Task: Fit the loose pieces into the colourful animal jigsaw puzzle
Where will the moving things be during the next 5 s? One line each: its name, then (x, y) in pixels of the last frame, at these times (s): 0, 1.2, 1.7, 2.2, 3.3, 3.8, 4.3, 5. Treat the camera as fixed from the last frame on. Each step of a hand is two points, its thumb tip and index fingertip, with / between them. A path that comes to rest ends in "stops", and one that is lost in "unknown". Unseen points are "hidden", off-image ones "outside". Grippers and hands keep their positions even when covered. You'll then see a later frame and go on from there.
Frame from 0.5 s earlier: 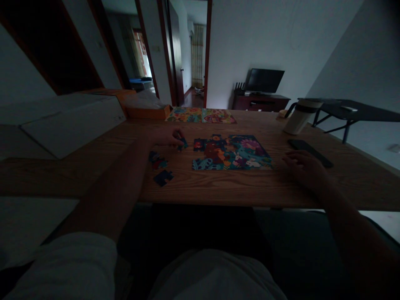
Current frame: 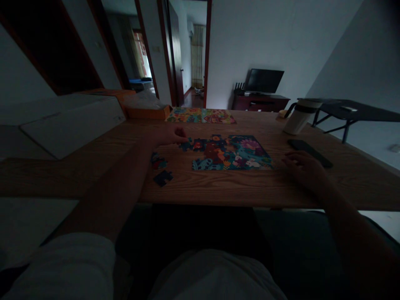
teal blue jigsaw piece: (186, 145) (203, 132) (204, 136) (200, 125) (148, 135) hidden hidden (150, 141)
dark navy jigsaw piece: (177, 133) (177, 133) (177, 133) (177, 133) (177, 133) (177, 133) (189, 134) (205, 135)
left hand: (187, 141)/(185, 139) (201, 131)/(205, 129) (204, 134)/(208, 133) (199, 125)/(201, 120) (146, 132)/(145, 131) (173, 140)/(171, 134) unknown
right hand: (283, 160)/(283, 162) (281, 162)/(279, 165) (281, 163)/(278, 166) (280, 164)/(277, 166) (278, 165)/(276, 167) stops

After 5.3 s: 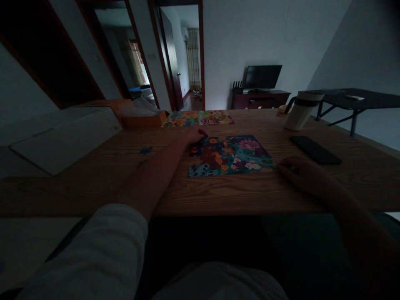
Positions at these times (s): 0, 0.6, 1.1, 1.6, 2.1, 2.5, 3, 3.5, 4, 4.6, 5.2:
dark navy jigsaw piece: (202, 139) (204, 140) (207, 134) (222, 131) (221, 138) (224, 133) (224, 128) (220, 125) (225, 134) (222, 132) (222, 137)
left hand: (203, 138)/(206, 136) (205, 143)/(209, 139) (204, 133)/(207, 126) (221, 130)/(226, 127) (221, 136)/(226, 135) (220, 134)/(225, 129) (222, 132)/(221, 124) (222, 131)/(219, 125) (222, 139)/(220, 136) (220, 133)/(219, 132) (219, 137)/(221, 136)
right hand: (279, 168)/(277, 170) (278, 168)/(277, 170) (277, 168)/(275, 170) (264, 146)/(261, 149) (264, 166)/(255, 165) (263, 168)/(255, 168) (255, 150)/(250, 151) (220, 129)/(215, 127) (224, 129)/(223, 126) (224, 132)/(221, 131) (224, 136)/(225, 137)

